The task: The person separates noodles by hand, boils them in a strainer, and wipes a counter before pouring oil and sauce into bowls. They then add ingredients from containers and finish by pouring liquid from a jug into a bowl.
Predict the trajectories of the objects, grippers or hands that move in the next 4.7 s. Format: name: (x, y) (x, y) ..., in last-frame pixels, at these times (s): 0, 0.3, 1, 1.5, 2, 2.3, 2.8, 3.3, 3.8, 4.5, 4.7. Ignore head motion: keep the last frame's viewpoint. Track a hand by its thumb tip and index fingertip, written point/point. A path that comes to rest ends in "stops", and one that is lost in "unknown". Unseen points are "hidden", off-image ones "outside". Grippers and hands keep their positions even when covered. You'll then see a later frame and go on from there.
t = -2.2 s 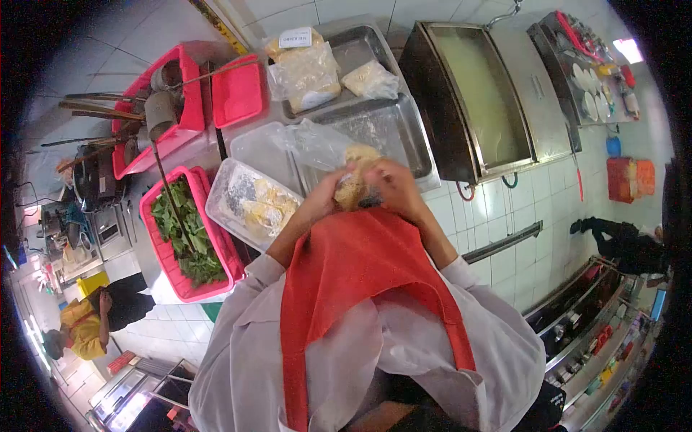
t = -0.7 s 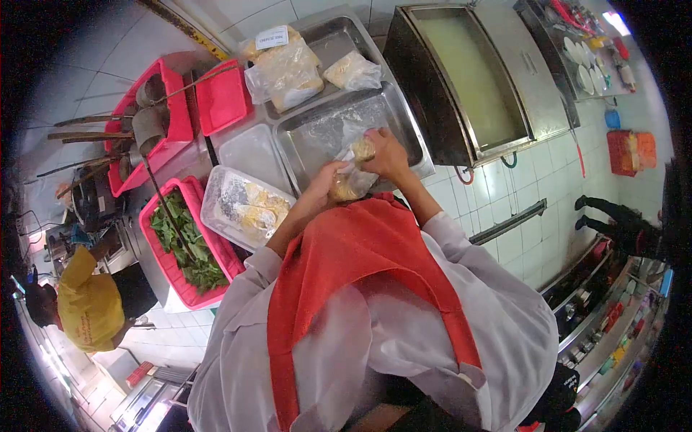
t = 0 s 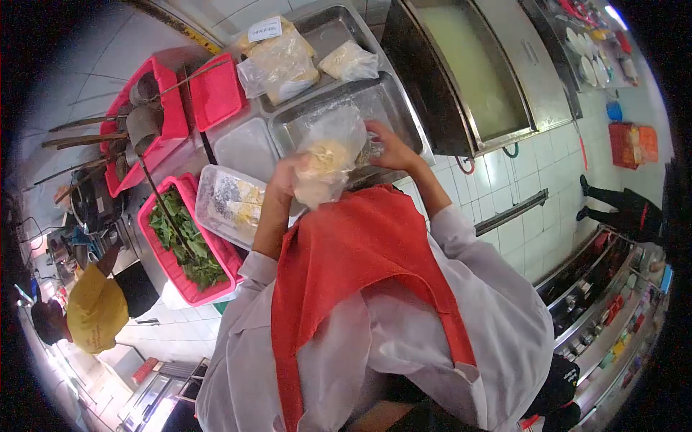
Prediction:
clear plastic bag of noodles: (327, 157) (262, 127) (212, 107) stops
bunch of yellow noodles: (347, 148) (342, 151) (360, 139) (359, 137) (349, 136) (348, 135) (351, 135) (350, 133) (331, 123) (325, 134) (320, 129)
left hand: (302, 152)/(322, 154) (230, 131)/(255, 116) (171, 97)/(157, 95) (353, 143)/(354, 125) (327, 115)/(343, 118) (325, 107)/(350, 112) (326, 132)/(331, 120) (309, 104)/(340, 111) (288, 81)/(313, 79) (298, 115)/(309, 104) (298, 119)/(304, 100)
right hand: (369, 156)/(362, 124) (345, 159)/(342, 142) (369, 135)/(378, 119) (354, 133)/(362, 126) (358, 131)/(363, 110) (361, 132)/(363, 107) (374, 123)/(381, 107) (379, 100)/(375, 80) (349, 144)/(348, 125) (324, 133)/(324, 103) (328, 149)/(328, 119)

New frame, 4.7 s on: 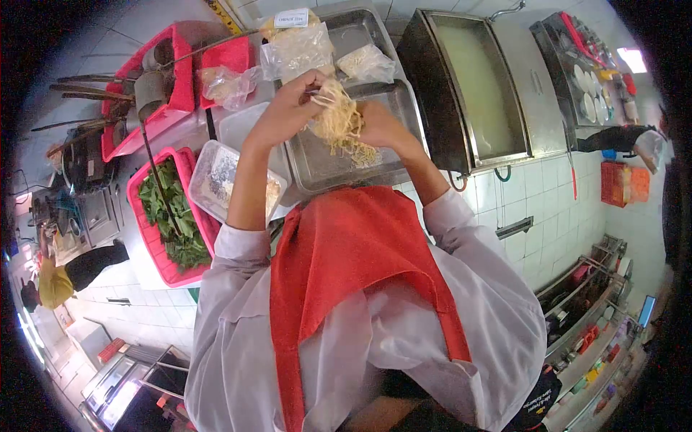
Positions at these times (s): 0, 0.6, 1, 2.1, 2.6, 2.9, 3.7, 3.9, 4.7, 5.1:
bunch of yellow noodles: (339, 121) (341, 131) (344, 134) (346, 137) (358, 120) (365, 101) (597, 242) (603, 239) (626, 186) (631, 191)
metal noodle strainer with wooden handle: (149, 95) (149, 95) (149, 95) (146, 101) (134, 91) (141, 78) (578, 213) (589, 215) (613, 172) (618, 183)
left hand: (326, 105)/(334, 89) (341, 116)/(328, 110) (346, 142)/(335, 133) (158, 166)/(141, 162) (86, 107)/(83, 97) unknown
right hand: (342, 143)/(344, 115) (334, 145)/(340, 119) (338, 166)/(344, 142) (344, 158)/(329, 133) (354, 120)/(352, 111) (356, 93)/(355, 74) (578, 197)/(581, 180) (591, 204)/(593, 196) (596, 138)/(587, 130) (564, 145)/(559, 132)

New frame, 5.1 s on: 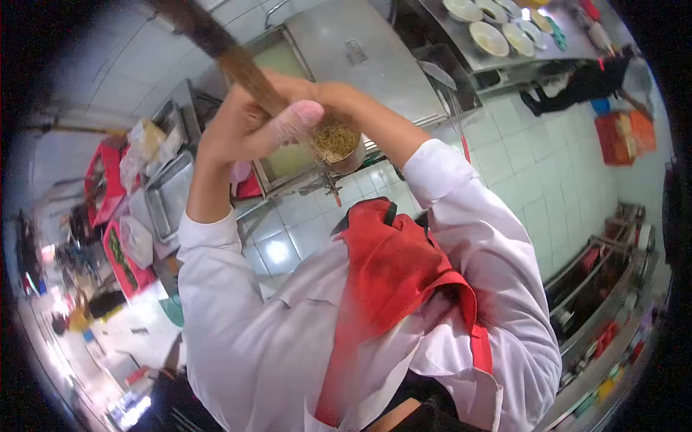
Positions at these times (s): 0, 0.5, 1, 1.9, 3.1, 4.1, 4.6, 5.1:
bunch of yellow noodles: (335, 141) (331, 141) (315, 122) hidden hidden hidden hidden hidden
metal noodle strainer with wooden handle: (331, 140) (326, 138) (333, 124) (402, 115) hidden hidden hidden hidden
left hand: (319, 113)/(293, 120) (306, 90)/(288, 108) (285, 102)/(269, 105) outside (566, 44)/(565, 39) (575, 44)/(566, 37) (571, 29)/(566, 26) (567, 20)/(562, 20)
right hand: (274, 135)/(255, 127) (402, 107)/(395, 98) (516, 168)/(513, 166) (539, 179)/(536, 176) (563, 42)/(563, 37) (571, 23)/(566, 18) (574, 16)/(568, 12) (578, 9)/(573, 4)

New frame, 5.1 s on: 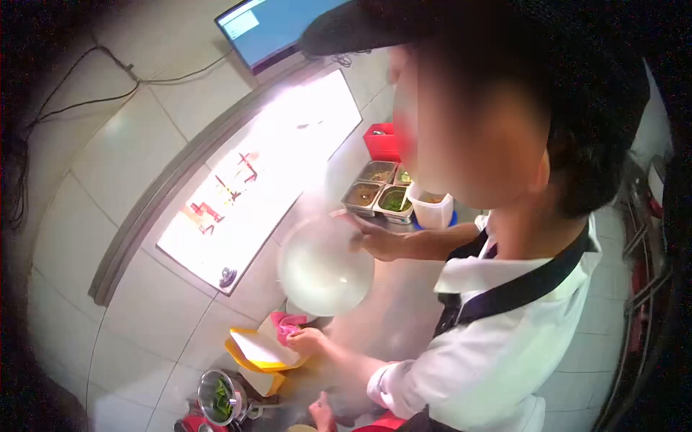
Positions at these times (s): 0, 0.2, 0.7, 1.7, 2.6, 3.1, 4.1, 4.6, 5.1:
green cleaning cloth: hidden (373, 401) (354, 404) (334, 413) outside stops
left hand: (329, 394)/(328, 395) (320, 395)/(330, 400) (355, 402)/(337, 387) outside unknown
right hand: (317, 355)/(307, 348) (295, 348)/(284, 340) (355, 424)/(343, 420) (334, 425)/(334, 416) outside outside outside outside outside

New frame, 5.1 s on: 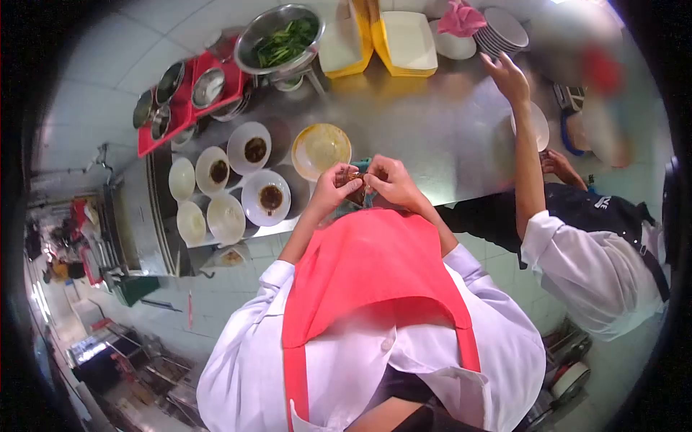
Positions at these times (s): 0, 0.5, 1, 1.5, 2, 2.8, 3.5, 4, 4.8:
small packet of dark sauce: (358, 186) (329, 183) (314, 189) (335, 185) (314, 183) (316, 162) (324, 157) (325, 156) (322, 151)
left hand: (359, 181)/(358, 168) (323, 181)/(329, 172) (311, 184)/(313, 185) (329, 171)/(334, 177) (309, 169)/(317, 172) (306, 153)/(313, 160) (316, 157)/(329, 163) (325, 155)/(336, 164) (323, 159)/(331, 165)
right hand: (369, 179)/(366, 174) (333, 183)/(333, 182) (317, 183)/(314, 180) (337, 188)/(337, 186) (310, 170)/(311, 166) (331, 141)/(329, 141) (334, 154)/(333, 153) (328, 168)/(326, 166) (322, 154)/(330, 167)

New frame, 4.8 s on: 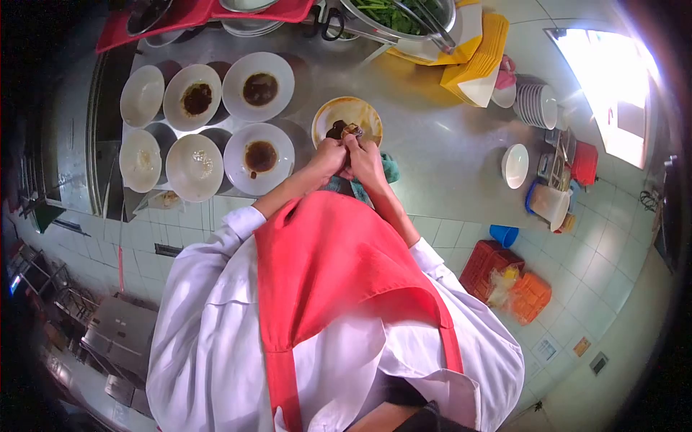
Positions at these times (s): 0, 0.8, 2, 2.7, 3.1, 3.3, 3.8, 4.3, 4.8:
green cleaning cloth: (368, 178) (368, 178) (368, 178) (368, 178) (368, 178) (368, 178) (368, 178) (368, 178) (346, 178)
small packet of dark sauce: (350, 132) (351, 131) (353, 125) (363, 122) (260, 221) (193, 253) (162, 209) hidden hidden
left hand: (350, 142)/(357, 153) (332, 160)/(337, 179) (238, 270)/(250, 260) (252, 294)/(261, 283) (258, 300)/(267, 292) (265, 311)/(272, 302) (276, 323)/(280, 315) (240, 270)/(248, 265) (327, 155)/(316, 143)
right hand: (350, 136)/(347, 150) (353, 134)/(358, 137) (356, 129)/(356, 123) (368, 125)/(369, 121) (276, 227)/(268, 222) (201, 255)/(203, 252) (161, 208)/(166, 206) (271, 259)/(266, 248) (374, 168)/(371, 157)

